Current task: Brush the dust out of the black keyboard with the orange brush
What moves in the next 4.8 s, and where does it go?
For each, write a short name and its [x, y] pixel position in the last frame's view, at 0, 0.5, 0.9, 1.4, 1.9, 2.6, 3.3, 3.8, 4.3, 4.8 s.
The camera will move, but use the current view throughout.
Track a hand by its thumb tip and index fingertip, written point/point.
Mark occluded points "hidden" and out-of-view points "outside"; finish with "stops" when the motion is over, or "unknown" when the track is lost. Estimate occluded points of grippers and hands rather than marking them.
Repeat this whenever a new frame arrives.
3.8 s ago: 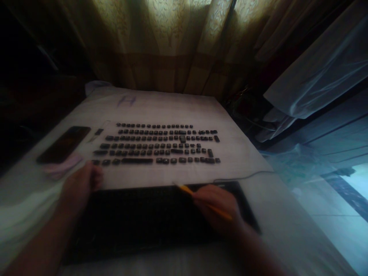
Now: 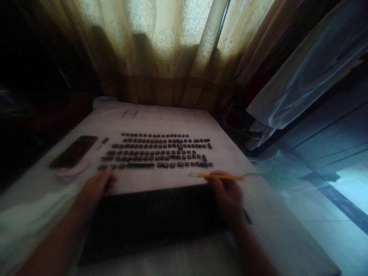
orange brush: [217, 176] [192, 193] [190, 196] [189, 194] [187, 197] [187, 198] [186, 199] [185, 200] stops
right hand: [212, 174]/[210, 175] [189, 193]/[184, 192] [184, 196]/[178, 196] [185, 194]/[179, 193] [181, 197]/[175, 196] [182, 197]/[176, 196] [181, 198]/[174, 197] [180, 202]/[173, 199] [177, 202]/[169, 199] [177, 202]/[170, 200]

